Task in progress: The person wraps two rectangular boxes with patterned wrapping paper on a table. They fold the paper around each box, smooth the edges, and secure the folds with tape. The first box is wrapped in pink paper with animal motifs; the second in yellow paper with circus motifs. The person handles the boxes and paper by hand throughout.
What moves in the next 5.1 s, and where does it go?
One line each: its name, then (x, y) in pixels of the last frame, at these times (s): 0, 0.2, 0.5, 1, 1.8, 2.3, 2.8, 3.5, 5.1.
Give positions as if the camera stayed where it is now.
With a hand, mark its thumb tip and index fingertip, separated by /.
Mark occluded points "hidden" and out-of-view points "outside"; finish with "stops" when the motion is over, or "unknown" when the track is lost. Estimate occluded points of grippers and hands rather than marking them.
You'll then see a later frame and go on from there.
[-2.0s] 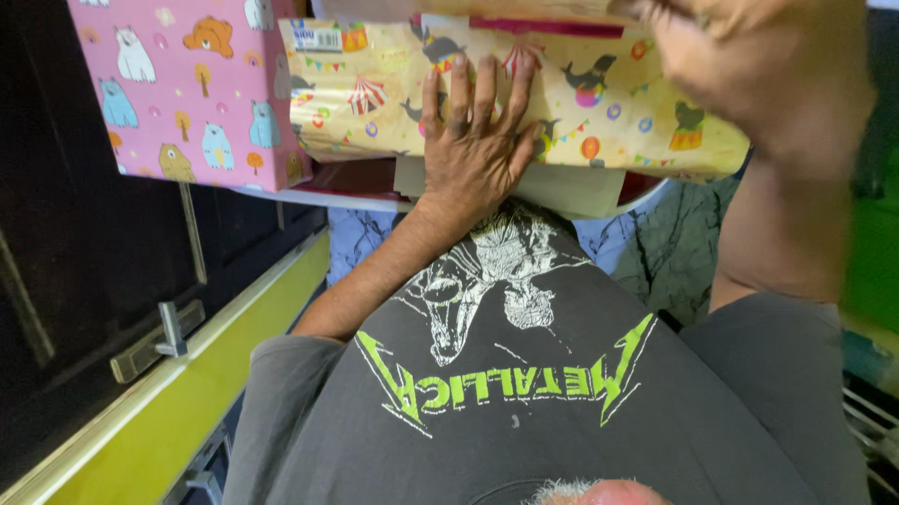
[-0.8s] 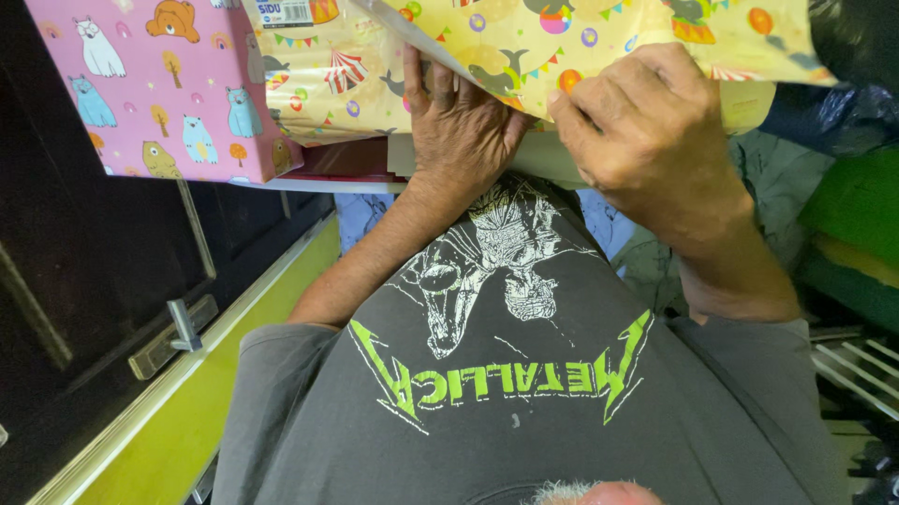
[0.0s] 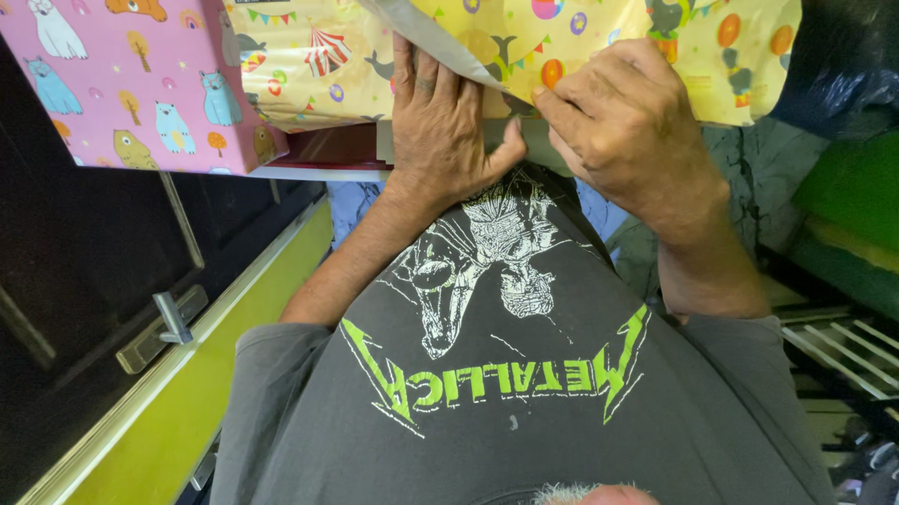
yellow circus-print wrapping paper: (527, 49) (528, 49) (519, 54) (526, 47) (516, 64) (513, 65) (513, 70) (508, 85) (495, 93)
magenta cardboard box: hidden hidden hidden hidden outside outside outside (543, 2) (532, 5)
left hand: (517, 124)/(478, 43) (516, 136)/(480, 46) (518, 134)/(482, 33) (508, 96)/(485, 5) (460, 47)/outside (458, 41)/outside (457, 49)/outside (441, 60)/outside (484, 185)/(475, 178)
right hand: (557, 125)/(542, 95) (548, 125)/(550, 107) (570, 106)/(565, 87) outside (603, 27)/outside (606, 36)/outside (660, 30)/(691, 9) (663, 36)/(709, 30) (590, 50)/(631, 6)

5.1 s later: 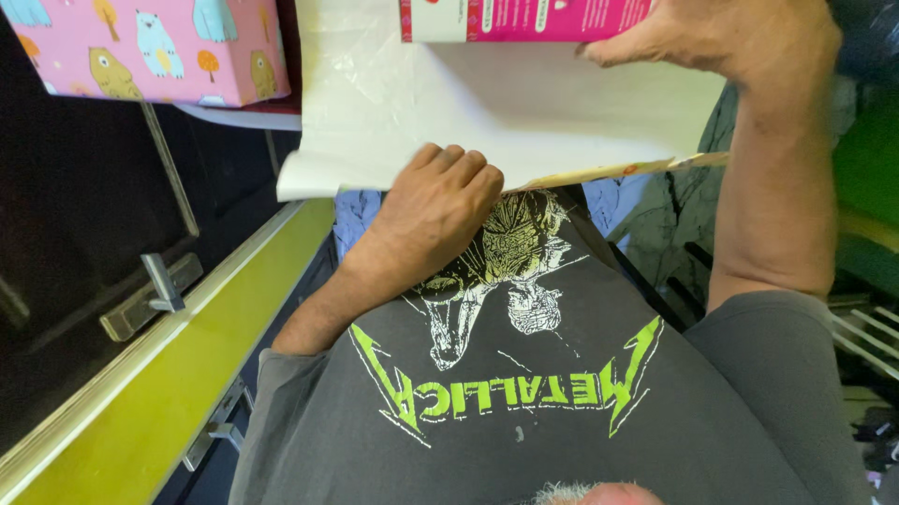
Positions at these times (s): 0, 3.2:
yellow circus-print wrapping paper: (499, 105) (502, 57)
left hand: (491, 194)/(482, 188) outside
right hand: (592, 60)/(631, 16) outside

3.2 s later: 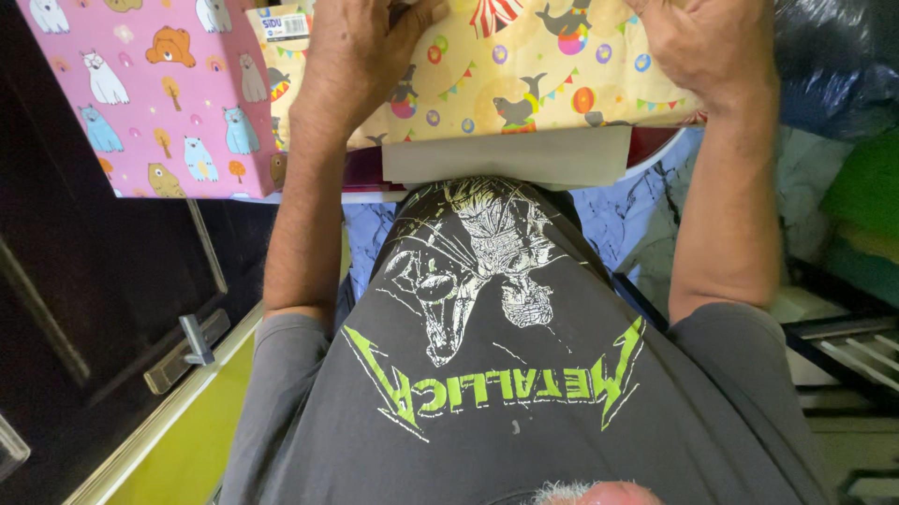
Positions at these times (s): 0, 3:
left hand: (437, 12)/(415, 1) (478, 53)/(445, 13)

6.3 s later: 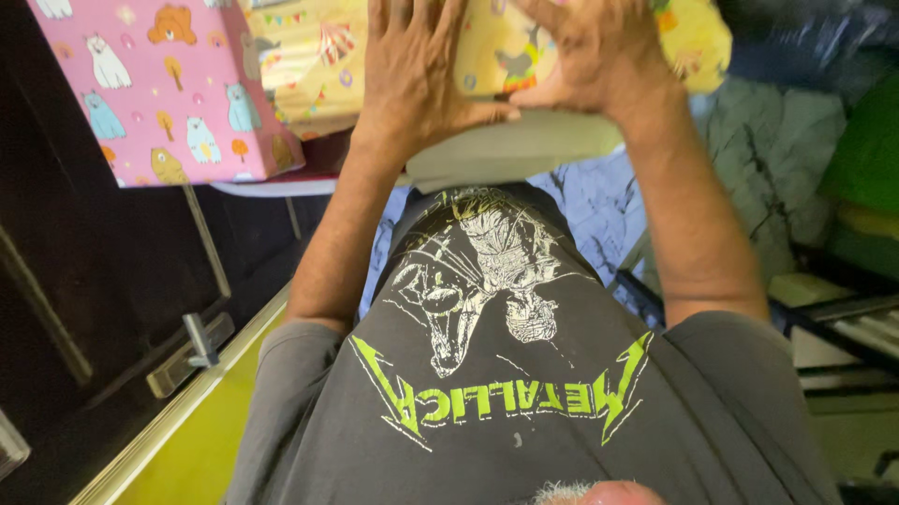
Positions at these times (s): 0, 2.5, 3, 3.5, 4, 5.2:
yellow circus-print wrapping paper: (489, 49) (512, 30) (541, 25) (538, 16) (532, 10) (533, 8)
left hand: (518, 117)/outside (476, 45)/outside (485, 35)/outside stops

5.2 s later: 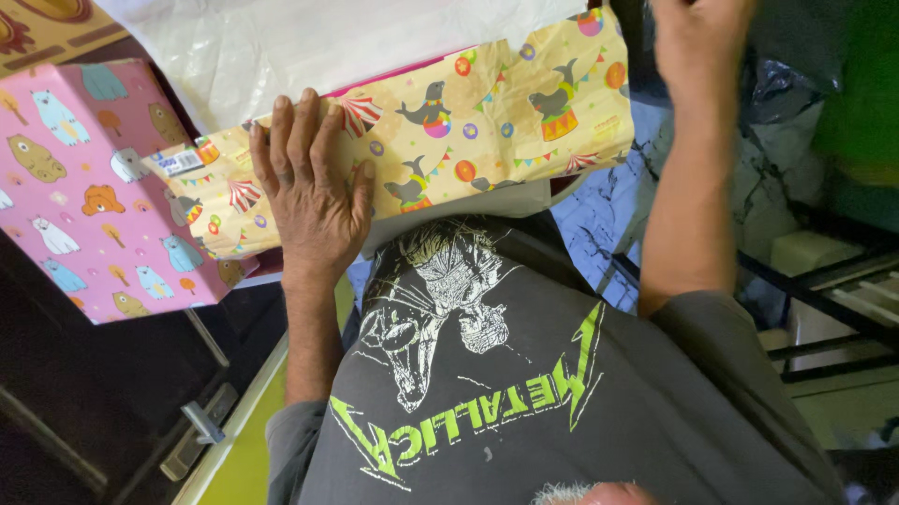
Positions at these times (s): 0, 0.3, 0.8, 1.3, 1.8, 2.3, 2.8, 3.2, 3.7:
yellow circus-print wrapping paper: (407, 126) (393, 138) (381, 149) (371, 154) (371, 154) (378, 152) (381, 150) (374, 152) (382, 150)
magenta cardboard box: (386, 76) (377, 77) (340, 85) (330, 90) (328, 92) (331, 92) (335, 90) (330, 92) (347, 86)
left hand: (368, 161)/(334, 107) (369, 156)/(329, 104) (370, 142)/(305, 101) (369, 149)/(336, 122) (370, 146)/(336, 102) (366, 146)/(340, 106) (365, 146)/(339, 100) (370, 150)/(332, 102) (367, 151)/(333, 107)
right hand: outside outside (358, 82)/(366, 79) (324, 89)/(336, 73) (321, 90)/(331, 77) (332, 88)/(342, 70) (337, 74)/(335, 64) (321, 97)/(327, 92) (376, 102)/(359, 56)

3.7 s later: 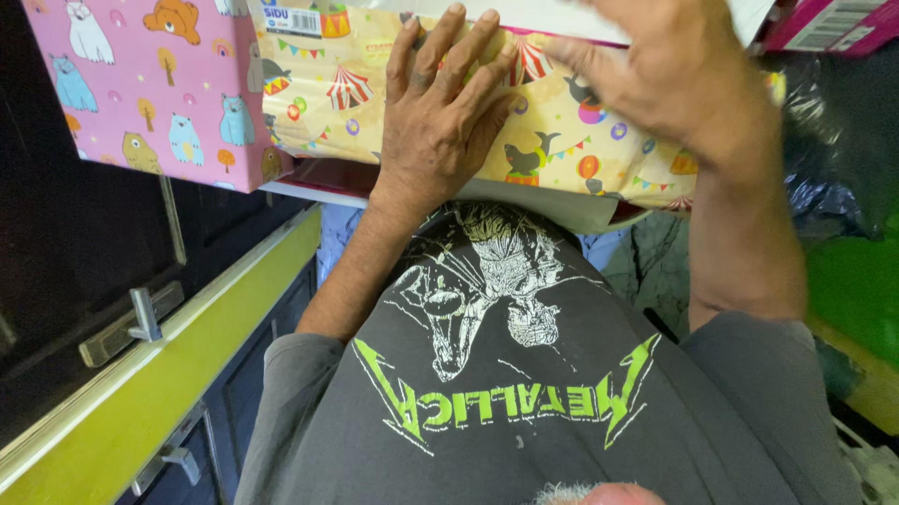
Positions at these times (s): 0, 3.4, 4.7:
yellow circus-print wrapping paper: (527, 112) (513, 25) (518, 46)
magenta cardboard box: (531, 32) (561, 36) (551, 35)
left hand: (505, 106)/(510, 46) (514, 104)/(492, 54) (511, 103)/(495, 51)

